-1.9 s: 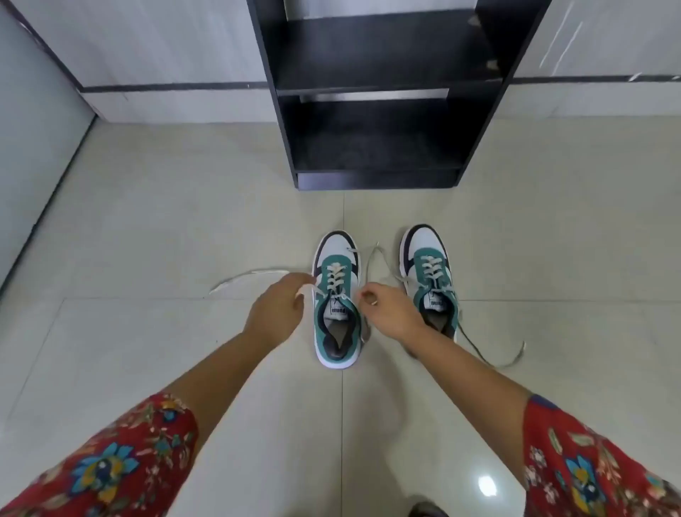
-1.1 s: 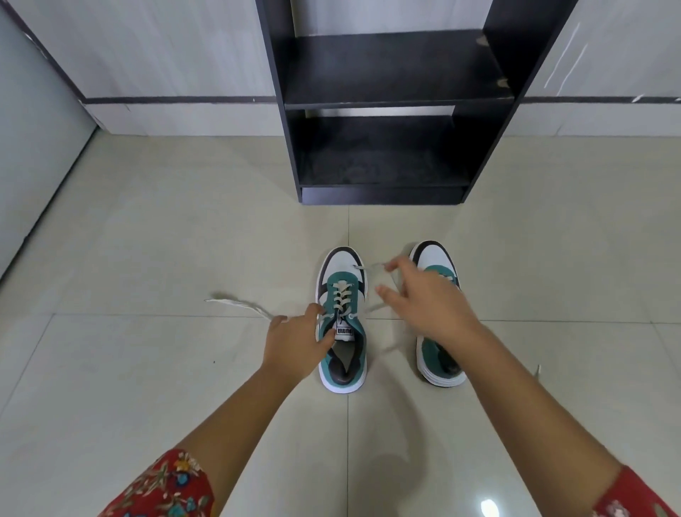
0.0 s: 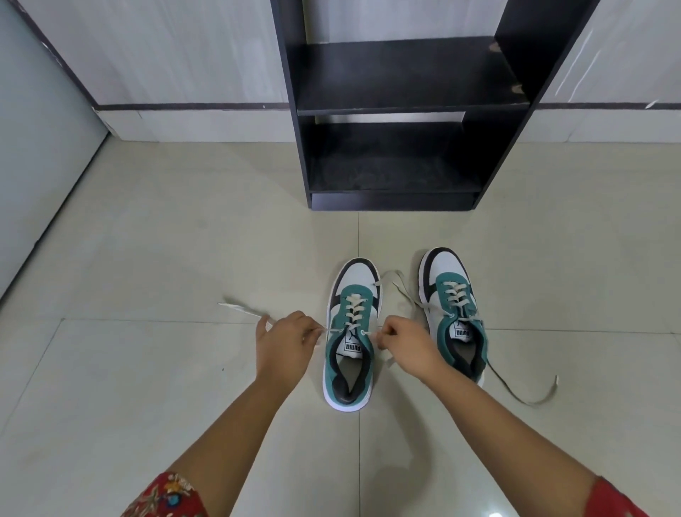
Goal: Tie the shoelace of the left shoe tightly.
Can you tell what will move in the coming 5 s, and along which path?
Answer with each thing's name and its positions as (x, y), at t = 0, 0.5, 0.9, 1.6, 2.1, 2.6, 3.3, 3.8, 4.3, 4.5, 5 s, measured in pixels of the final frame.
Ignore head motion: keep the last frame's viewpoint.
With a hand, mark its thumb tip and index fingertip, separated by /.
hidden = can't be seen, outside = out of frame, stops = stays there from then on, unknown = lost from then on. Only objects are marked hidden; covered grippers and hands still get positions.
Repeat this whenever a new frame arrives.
teal, white and black sneaker: (352, 335) (352, 336) (352, 339) (349, 348) stops
left hand: (315, 323)/(319, 332) (319, 338)/(312, 327) (349, 311)/(350, 327) (335, 303)/(337, 313) (338, 320)/(338, 344) (337, 315)/(336, 339) (260, 321)/(260, 326) (332, 338)/(333, 339) (325, 346)/(333, 325) (331, 334)/(331, 333) (323, 334)/(325, 338)
right hand: (379, 332)/(387, 342) (380, 331)/(387, 332) (362, 320)/(359, 326) (350, 325)/(337, 324) (354, 339)/(343, 309) (346, 329)/(340, 314) (425, 330)/(442, 340) (363, 343)/(366, 344) (368, 345)/(367, 339) (367, 338)/(370, 339) (378, 343)/(381, 350)

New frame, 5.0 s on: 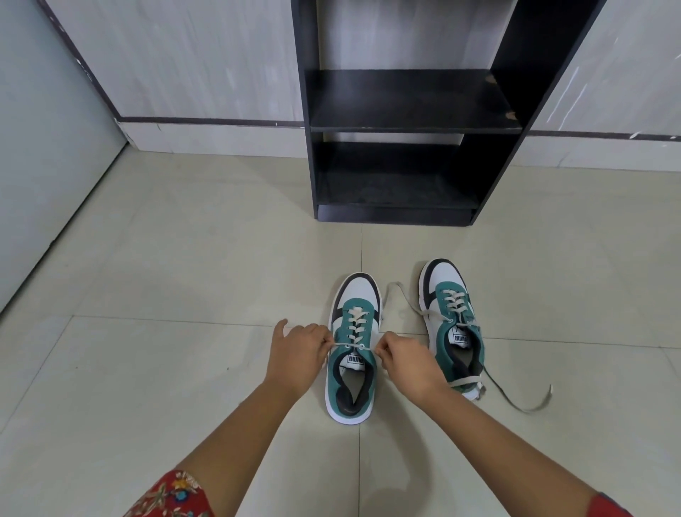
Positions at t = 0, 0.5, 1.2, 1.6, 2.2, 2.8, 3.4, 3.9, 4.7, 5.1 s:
teal, white and black sneaker: (353, 349) (353, 350) (353, 351) (353, 350) (354, 351) (354, 350) (354, 349) (354, 349) (342, 340) (331, 339)
left hand: (327, 335)/(329, 339) (319, 316)/(330, 335) (349, 322)/(353, 305) (349, 319)/(350, 323) (345, 332)/(348, 328) (352, 336)/(347, 334) (316, 334)/(319, 333) (307, 332)/(310, 330) (322, 341)/(315, 331) (333, 336)/(319, 289)
right hand: (381, 344)/(383, 352) (378, 324)/(367, 341) (363, 327)/(361, 321) (360, 320)/(355, 323) (358, 324)/(352, 327) (356, 337)/(365, 346) (410, 341)/(410, 348) (399, 354)/(404, 359) (386, 362)/(385, 359) (440, 355)/(435, 354)

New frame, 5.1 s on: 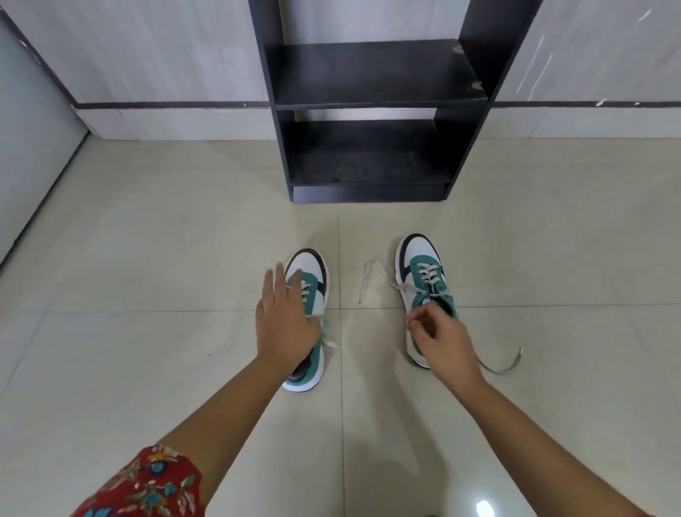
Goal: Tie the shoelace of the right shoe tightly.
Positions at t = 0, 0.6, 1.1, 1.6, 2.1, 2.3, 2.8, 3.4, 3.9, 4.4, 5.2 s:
teal, white and black sneaker: (426, 295) (421, 315) (420, 315) (424, 314) (423, 314) (421, 314) (419, 317) (422, 317) (425, 315) (436, 312) (432, 313)
left hand: (309, 313)/(293, 269) (405, 313)/(410, 298) (390, 302)/(362, 312) (409, 308)/(407, 310) (410, 298)/(406, 299) (384, 294)/(379, 299) (368, 306)/(365, 313) (420, 298)/(408, 304) (413, 290)/(420, 295) (437, 262)/(454, 261) (419, 278)/(434, 255)
right hand: (412, 325)/(408, 324) (438, 326)/(440, 311) (479, 330)/(491, 335) (433, 311)/(437, 316) (442, 309)/(440, 313) (468, 315)/(467, 324) (470, 325)/(471, 335) (434, 310)/(434, 313) (441, 307)/(440, 302) (438, 274)/(428, 275) (459, 275)/(457, 264)

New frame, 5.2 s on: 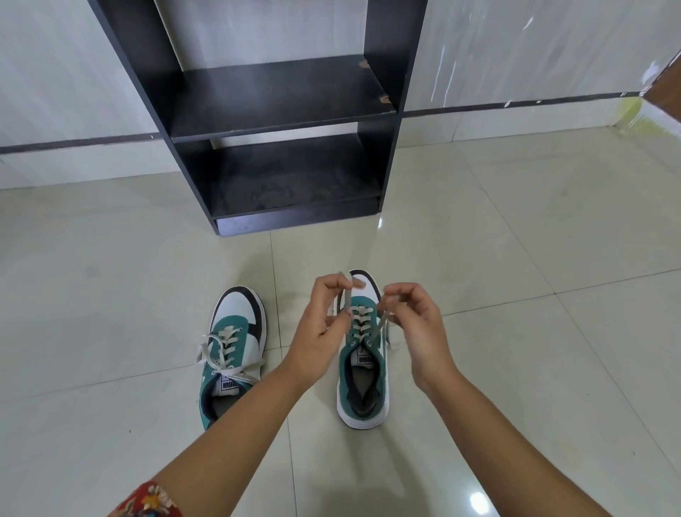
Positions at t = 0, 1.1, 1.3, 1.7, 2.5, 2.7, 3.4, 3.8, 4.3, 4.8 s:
left hand: (345, 311)/(354, 287) (341, 306)/(353, 313) (343, 309)/(357, 316) (346, 311)/(349, 322) (341, 334)/(341, 333) (334, 338)/(330, 339) (342, 337)/(342, 336) (328, 336)/(325, 344) (346, 322)/(363, 322) (350, 322)/(352, 328)
right hand: (387, 302)/(382, 291) (370, 322)/(366, 333) (357, 323)/(360, 329) (434, 292)/(453, 316) (373, 335)/(377, 337) (399, 343)/(401, 349) (381, 348)/(387, 355) (383, 349)/(388, 359) (371, 325)/(353, 321) (362, 332)/(357, 330)

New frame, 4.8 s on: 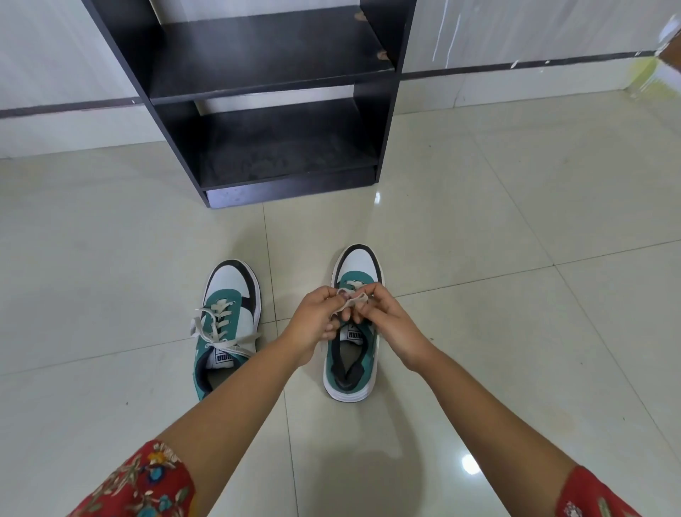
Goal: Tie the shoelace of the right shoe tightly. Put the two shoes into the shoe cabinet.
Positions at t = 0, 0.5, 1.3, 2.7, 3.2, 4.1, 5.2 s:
teal, white and black sneaker: (227, 335) (227, 335) (227, 335) (227, 335) (229, 341) hidden outside
teal, white and black sneaker: (352, 324) (353, 324) (359, 326) (358, 328) (347, 330) hidden outside
left hand: (345, 294)/(347, 300) (344, 311)/(349, 305) (344, 303)/(341, 308) (326, 349)/(299, 310) (245, 409)/(230, 383) unknown
right hand: (357, 304)/(352, 301) (360, 289)/(347, 299) (370, 312)/(373, 325) (386, 340)/(395, 336) (347, 385)/(361, 371) unknown

